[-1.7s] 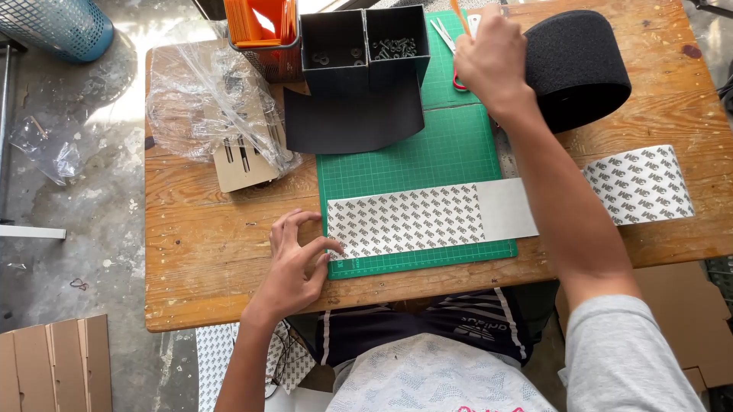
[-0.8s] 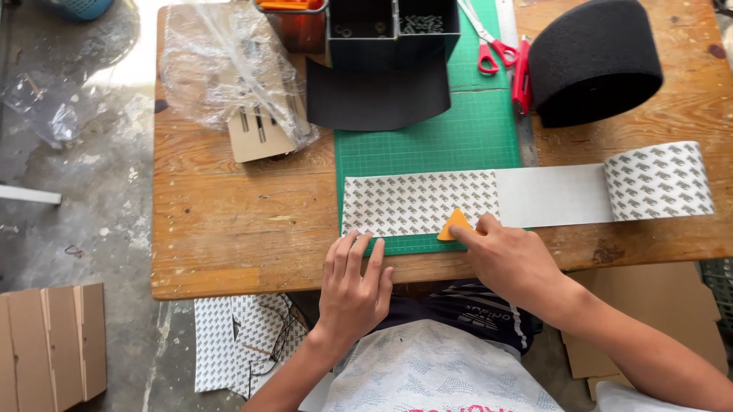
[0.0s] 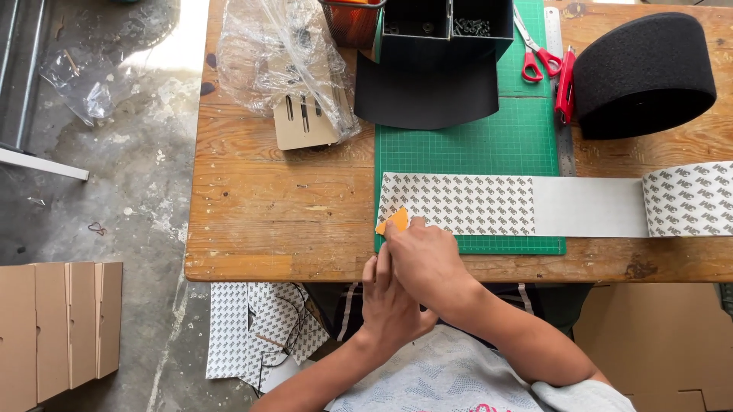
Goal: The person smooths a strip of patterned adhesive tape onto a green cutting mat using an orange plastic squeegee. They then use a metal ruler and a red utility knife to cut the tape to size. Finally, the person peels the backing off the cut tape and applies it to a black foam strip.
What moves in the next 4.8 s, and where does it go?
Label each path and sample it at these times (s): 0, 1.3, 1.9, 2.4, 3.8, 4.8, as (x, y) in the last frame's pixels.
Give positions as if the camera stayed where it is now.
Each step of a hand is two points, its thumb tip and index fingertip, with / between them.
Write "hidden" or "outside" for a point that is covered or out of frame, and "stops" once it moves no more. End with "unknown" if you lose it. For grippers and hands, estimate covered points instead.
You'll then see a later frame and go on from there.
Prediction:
orange plastic squeegee: (395, 222) (418, 179) (419, 183) (458, 219) (452, 167) (470, 168)
left hand: (433, 296)/(415, 248) (403, 231)/(402, 217) (470, 272)/(436, 238) (468, 255)/(455, 230) (483, 258)/(471, 242) (490, 254)/(482, 245)
right hand: (396, 245)/(393, 233) (430, 192)/(413, 184) (427, 203)/(419, 198) (463, 244)/(458, 233) (455, 189)/(450, 180) (476, 179)/(468, 177)

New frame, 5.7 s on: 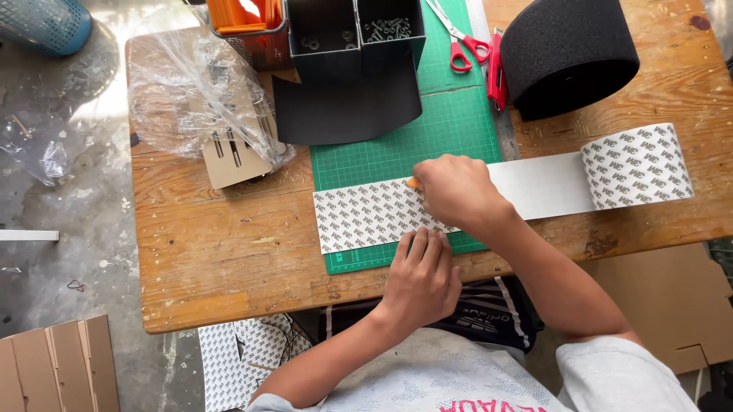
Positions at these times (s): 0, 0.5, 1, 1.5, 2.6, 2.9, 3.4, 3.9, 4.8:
orange plastic squeegee: (413, 182) (465, 219) (435, 169) (480, 216) (693, 116) (671, 122) (660, 95) (432, 186) (457, 210)
patterned adhesive tape roll with unrolled strip: (637, 167) (637, 167) (637, 167) (637, 167) (610, 163) (610, 165) (618, 149) (645, 164) (645, 164)
left hand: (457, 270)/(444, 239) (468, 259)/(453, 233) (465, 257)/(454, 240) (487, 263)/(468, 232) (482, 266)/(461, 226) (484, 265)/(464, 226) (475, 258)/(468, 216) (419, 232)/(402, 189) (415, 236)/(404, 190)
right hand: (427, 184)/(423, 185) (467, 232)/(463, 232) (439, 180)/(437, 178) (479, 228)/(475, 226) (585, 141)/(692, 118) (582, 164)/(673, 128) (574, 145)/(679, 86) (453, 191)/(438, 195) (470, 222)/(460, 220)

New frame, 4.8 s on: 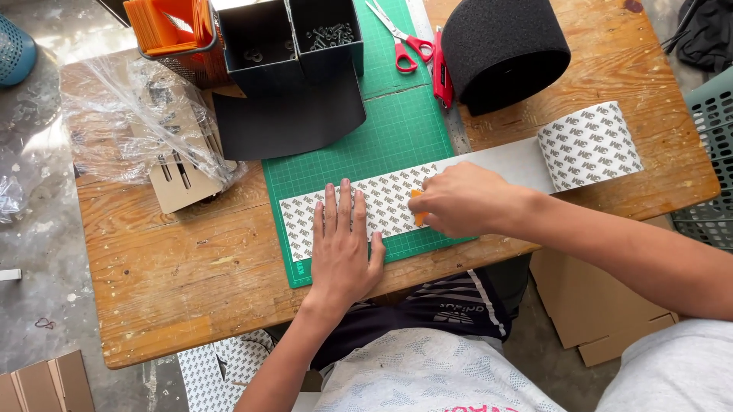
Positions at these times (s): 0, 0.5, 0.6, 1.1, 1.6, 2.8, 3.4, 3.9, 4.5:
orange plastic squeegee: (417, 207) (445, 199) (448, 199) (450, 215) (443, 219) (427, 213) (393, 160) (403, 223) (329, 244)
left hand: (378, 237)/(362, 192) (377, 234)/(361, 190) (378, 235)/(361, 190) (378, 235)/(362, 191) (376, 234)/(362, 190) (477, 276)/(454, 254) (464, 273)/(446, 253) (443, 289)/(426, 252) (434, 286)/(401, 254)
right hand: (430, 218)/(421, 216) (457, 213)/(460, 210) (461, 211)/(465, 210) (464, 230)/(460, 224) (446, 236)/(449, 233) (427, 226)/(432, 229) (410, 171)/(406, 163) (411, 236)/(404, 232) (350, 258)/(351, 259)

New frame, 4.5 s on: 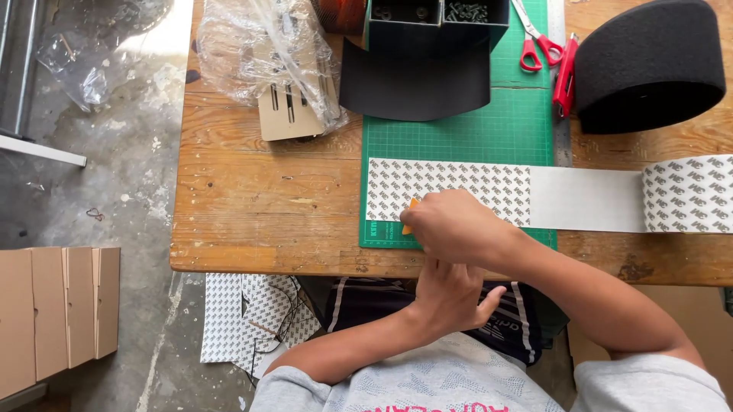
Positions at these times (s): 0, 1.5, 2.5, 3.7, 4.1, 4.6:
orange plastic squeegee: (410, 216) (486, 196) (501, 221) (482, 169) (518, 166) (434, 168)
left hand: (499, 287)/(475, 247) (515, 297)/(502, 241) (555, 303)/(540, 253) (548, 275)/(546, 233) (562, 268)/(539, 204) (558, 280)/(538, 209)
right hand: (427, 235)/(426, 237) (486, 209)/(476, 204) (521, 230)/(512, 233) (482, 179)/(469, 174) (522, 181)/(512, 177) (436, 181)/(429, 181)

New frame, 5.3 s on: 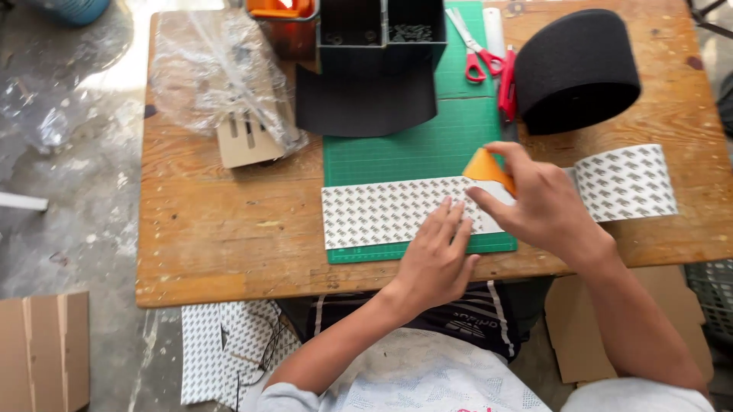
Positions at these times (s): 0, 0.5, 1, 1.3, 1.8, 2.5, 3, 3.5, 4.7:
orange plastic squeegee: (487, 169) (681, 170) (652, 171) (392, 243) (365, 226) (398, 162) stops
patterned adhesive tape roll with unrolled strip: (625, 183) (628, 179) (653, 169) (652, 176) stops
black foam roll: (576, 72) (576, 72) (576, 72) (576, 72) (576, 72) (576, 72) (576, 72) (578, 61) (597, 59)
left hand: (479, 256)/(471, 219) (478, 249)/(469, 211) (492, 259)/(480, 211) (454, 269)/(453, 222) (468, 273)/(441, 215) (460, 265)/(438, 217) (461, 250)/(433, 210) (487, 197)/(483, 183) (477, 201)/(486, 190)
right hand: (480, 192)/(491, 146) (595, 190)/(686, 184) (598, 181)/(662, 173) (407, 261)/(388, 232) (379, 239)/(362, 218) (413, 170)/(396, 152) (490, 92)/(515, 75) (535, 87)/(625, 13) (480, 117)/(504, 106)

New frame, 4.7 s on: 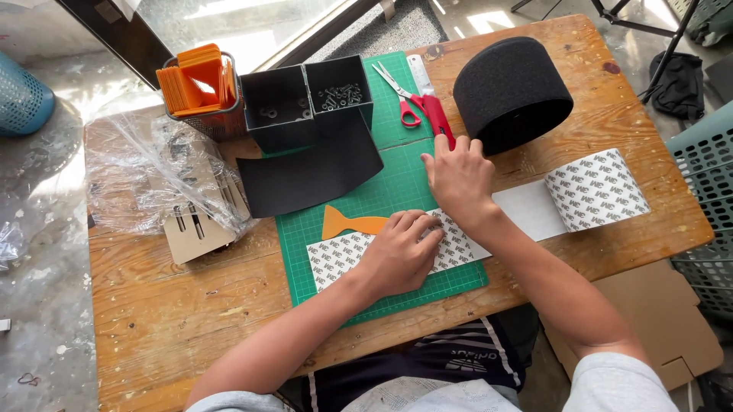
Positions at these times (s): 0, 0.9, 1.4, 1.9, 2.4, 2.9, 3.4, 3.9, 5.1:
red utility knife: (439, 120) (434, 123) (442, 142) (442, 141) (481, 132) (678, 214) (483, 312) (482, 317) (495, 315)
metal ruler: (421, 80) (421, 80) (421, 80) (431, 102) (459, 64) (656, 116) (497, 236) (513, 230) (546, 218)
right hand: (424, 160)/(444, 146) (436, 152)/(455, 130) (454, 169)/(470, 157) (449, 166)/(462, 160) (491, 140)/(488, 122) (634, 212)/(639, 204) (487, 337)/(480, 298) (468, 335)/(493, 319) (472, 292)/(498, 303)

